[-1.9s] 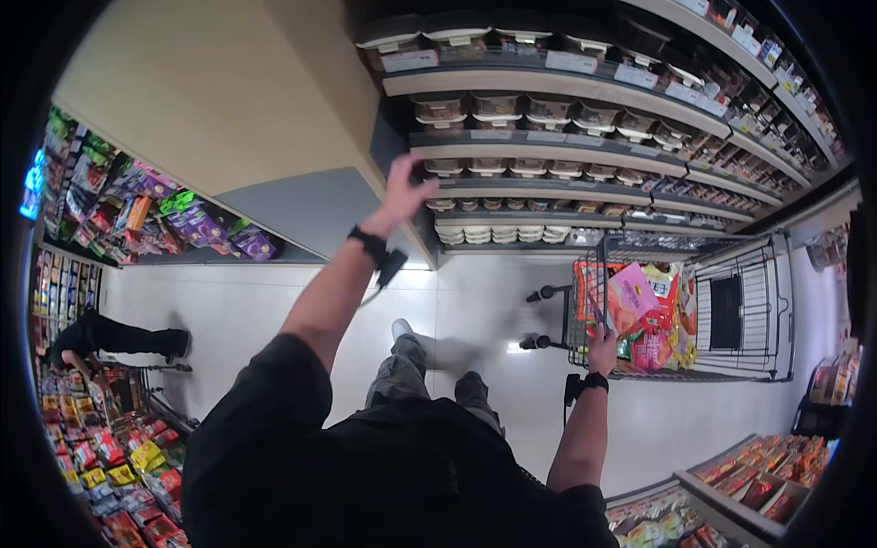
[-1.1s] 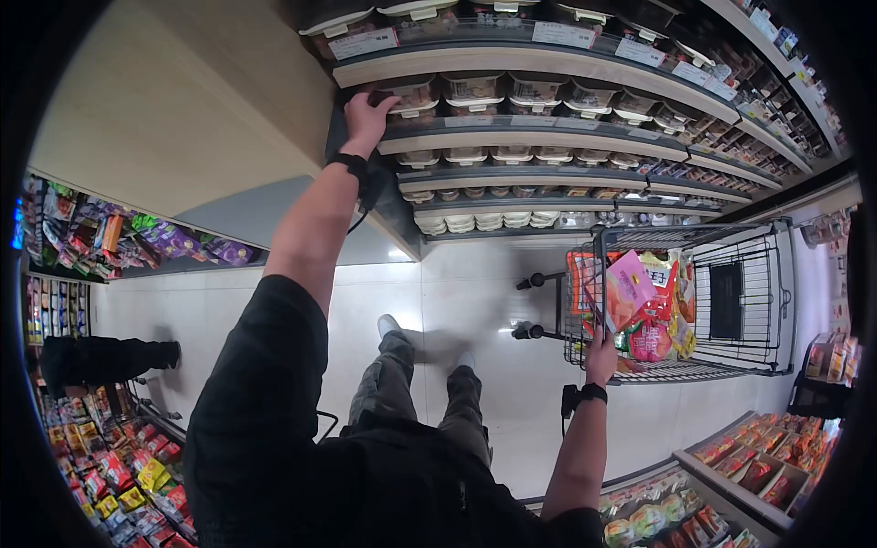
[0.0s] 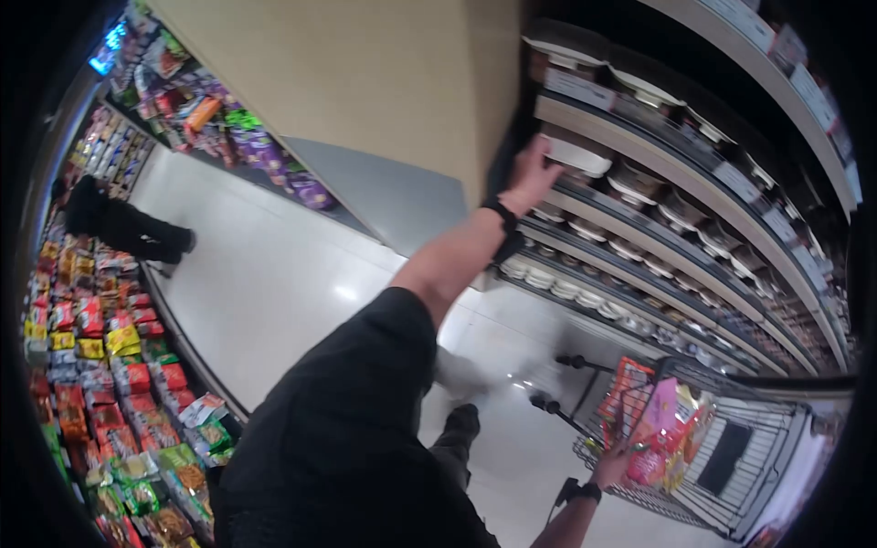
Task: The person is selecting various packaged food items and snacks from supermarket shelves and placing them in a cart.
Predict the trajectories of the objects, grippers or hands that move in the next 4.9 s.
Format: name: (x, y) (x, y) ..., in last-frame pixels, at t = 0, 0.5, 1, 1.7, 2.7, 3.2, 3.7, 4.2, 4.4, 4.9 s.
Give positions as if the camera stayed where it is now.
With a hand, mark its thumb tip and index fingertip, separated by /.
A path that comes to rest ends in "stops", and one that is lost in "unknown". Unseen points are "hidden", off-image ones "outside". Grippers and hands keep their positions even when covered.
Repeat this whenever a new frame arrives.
metal shopping cart: (699, 445) (679, 445) (679, 445) (679, 445) (691, 430) (683, 424) (694, 431) (662, 429) (663, 432) (654, 452)
clear food tub with white lid: (575, 153) (501, 250) (506, 378) (539, 416) (620, 382) (569, 351) (602, 339) stops
left hand: (563, 163)/(547, 145) (493, 286)/(472, 269) (494, 449)/(529, 399) outside (602, 465)/(600, 456) (585, 471)/(576, 466) (603, 471)/(595, 463) (471, 517)/(467, 497) (400, 530)/(397, 524) (419, 535)/(421, 533)
right hand: (619, 435)/(622, 442) (617, 422)/(639, 424) (557, 398)/(519, 382) (547, 482)/(490, 480) (662, 397)/(668, 393) (626, 387)/(634, 367) (627, 477)/(621, 463) (621, 498)/(640, 484) (604, 491)/(622, 472) (581, 492)/(581, 476)

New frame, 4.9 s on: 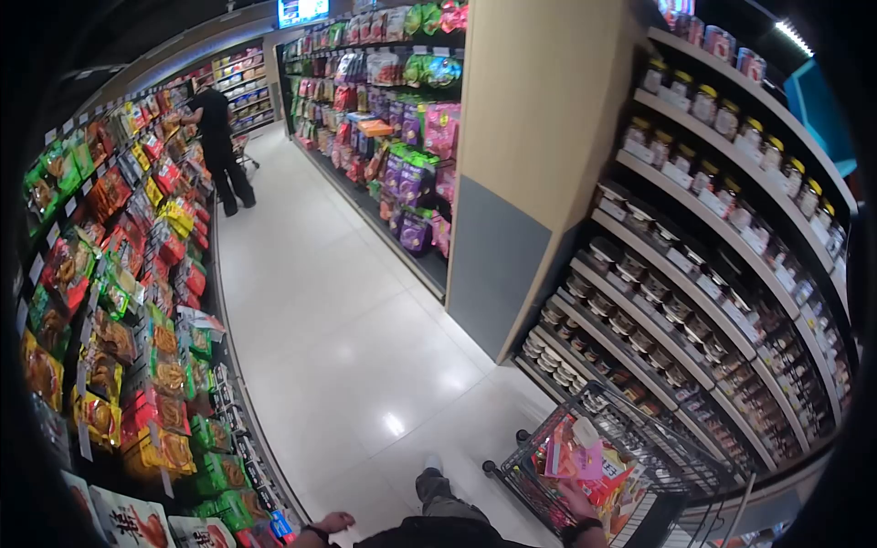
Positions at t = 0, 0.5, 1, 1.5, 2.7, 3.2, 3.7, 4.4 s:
metal shopping cart: (623, 479) (602, 443) (589, 448) (556, 431) (441, 314) (453, 305) (474, 335) (502, 343)
left hand: (352, 517)/(352, 519) (324, 402)/(324, 401) (317, 421)/(317, 426) (286, 346)/(288, 351) (358, 287)/(364, 274) (358, 281)/(364, 276) (372, 297)/(385, 295) (265, 356)/(266, 362)
right hand: (559, 481)/(558, 475) (519, 431)/(548, 416) (510, 416)/(536, 406) (473, 394)/(502, 382) (414, 381)/(424, 385) (431, 374)/(441, 377) (456, 412)/(481, 414) (402, 312)/(430, 309)

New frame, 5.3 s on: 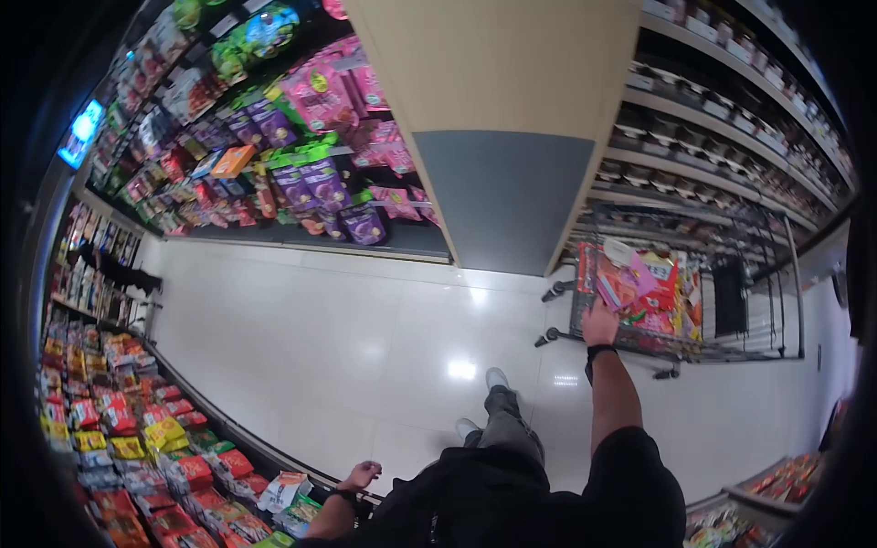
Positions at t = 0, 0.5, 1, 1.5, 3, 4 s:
metal shopping cart: (678, 288) (709, 291) (682, 282) (657, 282) hidden hidden
left hand: (378, 463)/(381, 465) (388, 433)/(388, 435) (408, 433)/(410, 433) (372, 389)/(375, 390) (217, 334)/(221, 335) (188, 291)/(192, 293)
right hand: (587, 310)/(598, 299) (604, 304)/(614, 293) (619, 300)/(630, 288) (611, 291)/(630, 279) (315, 242)/(319, 243) (249, 231)/(250, 233)

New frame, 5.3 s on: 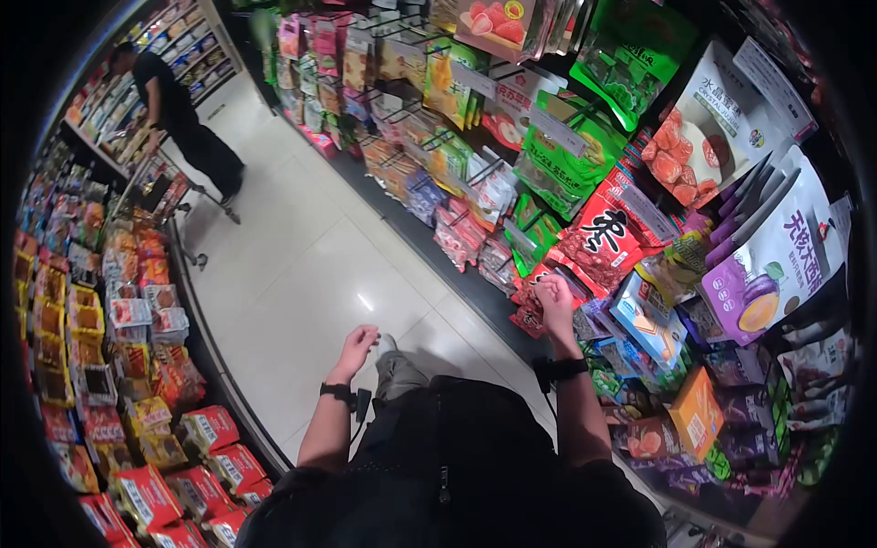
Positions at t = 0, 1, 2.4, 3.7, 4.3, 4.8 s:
green raisin pouch: (566, 158) (553, 162) (371, 154) (496, 173) (534, 152) (545, 138)
left hand: (374, 330)/(378, 327) (350, 233)/(355, 234) (339, 250)/(391, 216) (508, 150)/(518, 152) (525, 140)/(529, 140) (521, 139)/(511, 145)
right hand: (536, 284)/(540, 276) (546, 202)/(562, 201) (426, 192)/(394, 191) (564, 197)/(560, 195) (573, 171)/(581, 173) (570, 169)/(578, 175)

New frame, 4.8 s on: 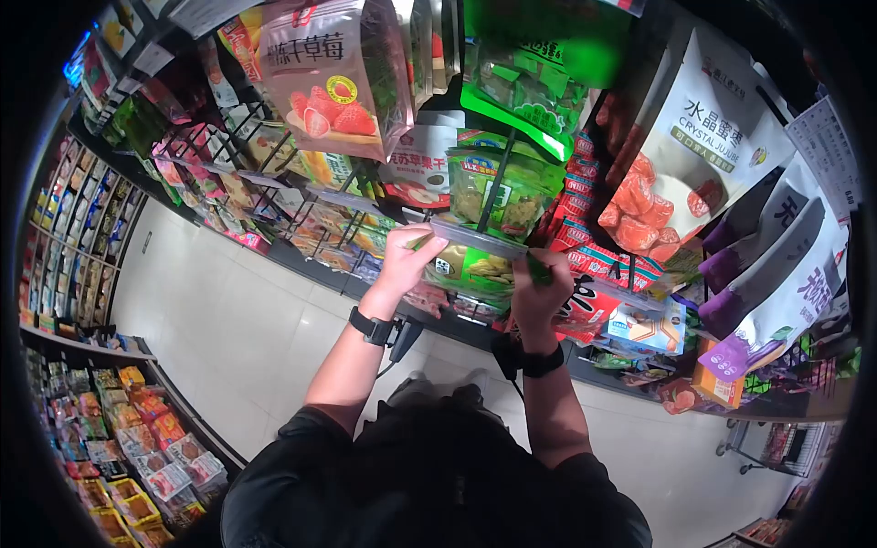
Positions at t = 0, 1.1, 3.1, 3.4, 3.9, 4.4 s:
green raisin pouch: (474, 267) (515, 207) hidden hidden hidden hidden
light blue snack box: (647, 326) (647, 326) (647, 326) (647, 326) (618, 335) (736, 425)
left hand: (446, 235)/(437, 244) (482, 181)/(481, 181) (580, 422)/(573, 429) (609, 451)/(600, 450) (521, 324)/(506, 307) (690, 429)/(689, 408)
right hand: (517, 251)/(529, 254) (544, 210)/(552, 212) (710, 492)/(705, 491) (686, 449)/(684, 448) (624, 315)/(627, 300) (721, 447)/(719, 432)

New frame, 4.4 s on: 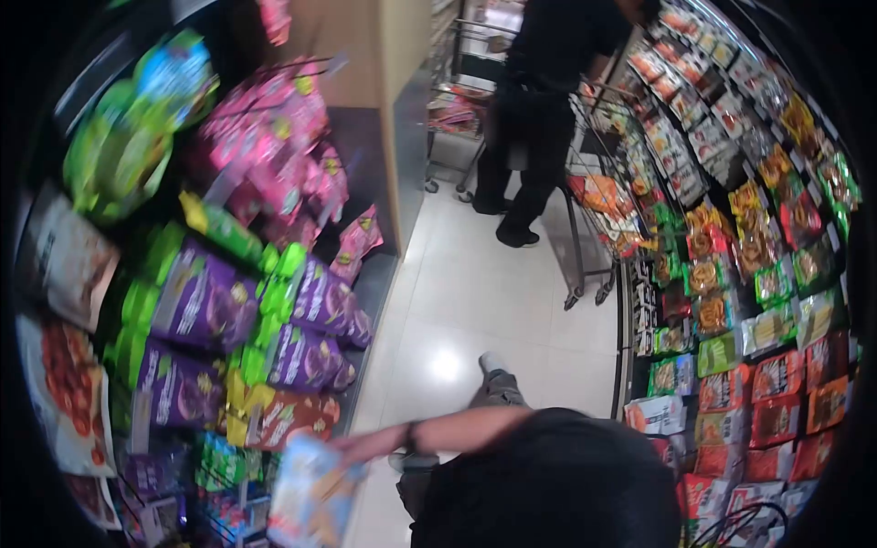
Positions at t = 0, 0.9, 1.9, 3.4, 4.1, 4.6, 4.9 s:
left hand: (339, 528)/(316, 520) (429, 387)/(425, 391) (453, 91)/(449, 91) (483, 164)/(485, 166) (643, 163)/(648, 159) (595, 191)/(591, 194) (655, 205)/(653, 207)
right hand: (386, 428)/(367, 418) (548, 205)/(547, 207) (433, 89)/(438, 95) (582, 175)/(578, 178) (710, 292)/(709, 317) (714, 318)/(720, 327) (720, 311)/(725, 319)

